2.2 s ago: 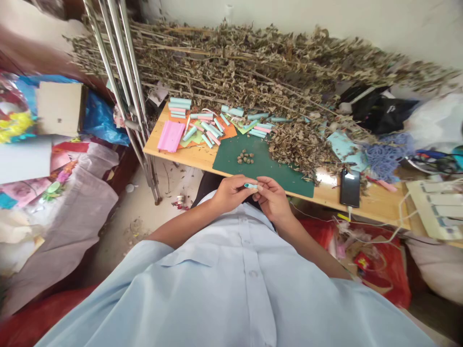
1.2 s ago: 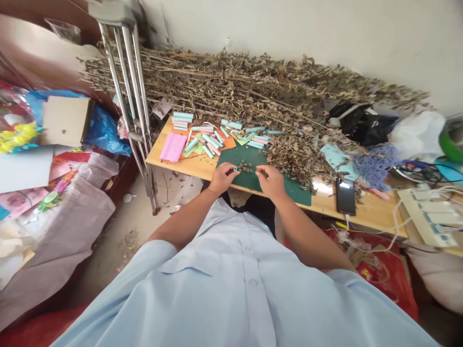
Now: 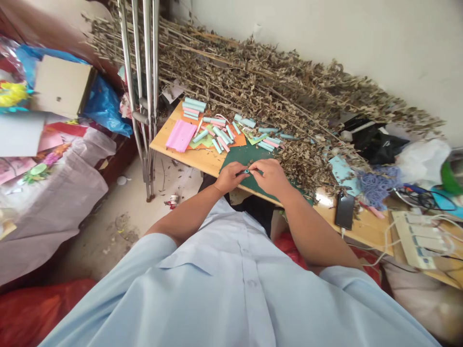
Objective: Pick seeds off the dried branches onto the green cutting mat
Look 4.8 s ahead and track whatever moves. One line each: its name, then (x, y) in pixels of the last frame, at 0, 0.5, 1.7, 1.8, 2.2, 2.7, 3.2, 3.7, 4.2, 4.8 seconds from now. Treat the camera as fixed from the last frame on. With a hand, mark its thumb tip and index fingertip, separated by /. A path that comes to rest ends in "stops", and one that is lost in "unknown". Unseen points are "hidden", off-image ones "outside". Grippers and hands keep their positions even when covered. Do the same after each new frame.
thin wooden stick: (252, 170) hidden (252, 170) (252, 169) (266, 164) (260, 172) (256, 172) hidden hidden hidden
right hand: (252, 171)/(249, 172) (251, 172)/(247, 171) (255, 172)/(247, 167) (255, 172)/(248, 166) (264, 166)/(260, 159) (259, 175)/(258, 169) (256, 172)/(253, 171) (252, 172)/(246, 173) stops

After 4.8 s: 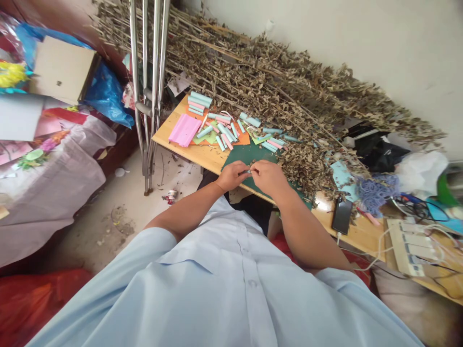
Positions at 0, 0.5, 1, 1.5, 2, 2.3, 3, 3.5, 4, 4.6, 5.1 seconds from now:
thin wooden stick: hidden (252, 168) (258, 166) (263, 165) (268, 163) (260, 172) (258, 171) (253, 170) hidden hidden hidden
right hand: (254, 171)/(251, 174) (254, 170)/(249, 165) (253, 170)/(247, 165) (254, 172)/(248, 168) (267, 166)/(262, 162) (256, 175)/(256, 170) (257, 171)/(255, 170) (254, 172)/(250, 172) (254, 171)/(250, 173) (254, 170)/(250, 172) (254, 170)/(250, 165)

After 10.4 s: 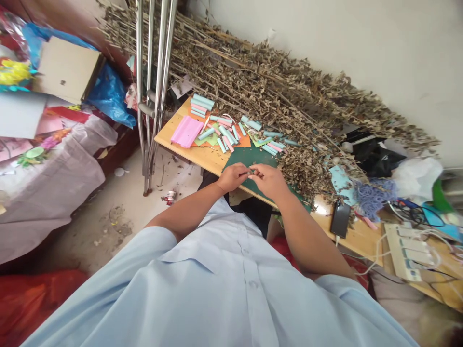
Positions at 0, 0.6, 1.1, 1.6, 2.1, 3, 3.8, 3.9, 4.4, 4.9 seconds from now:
right hand: (251, 177)/(248, 170) (252, 173)/(248, 171) (252, 173)/(245, 173) (252, 173)/(249, 175) (254, 172)/(250, 172) (253, 172)/(250, 169) (259, 170)/(256, 168) (262, 169)/(260, 166) (250, 174)/(249, 168) (252, 173)/(250, 173)

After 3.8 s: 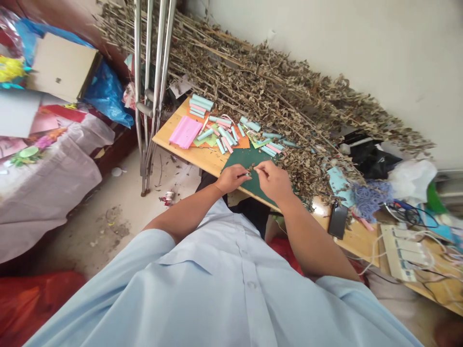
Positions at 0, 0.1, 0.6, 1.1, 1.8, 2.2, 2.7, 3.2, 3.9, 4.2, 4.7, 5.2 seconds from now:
right hand: (258, 171)/(255, 169) (261, 170)/(259, 167) (248, 175)/(248, 169) (250, 174)/(248, 174) (258, 177)/(253, 167) (259, 175)/(251, 165) (247, 175)/(246, 172) (254, 174)/(256, 169) (253, 174)/(246, 172) (250, 175)/(246, 172) (252, 175)/(249, 175) (253, 175)/(250, 179)

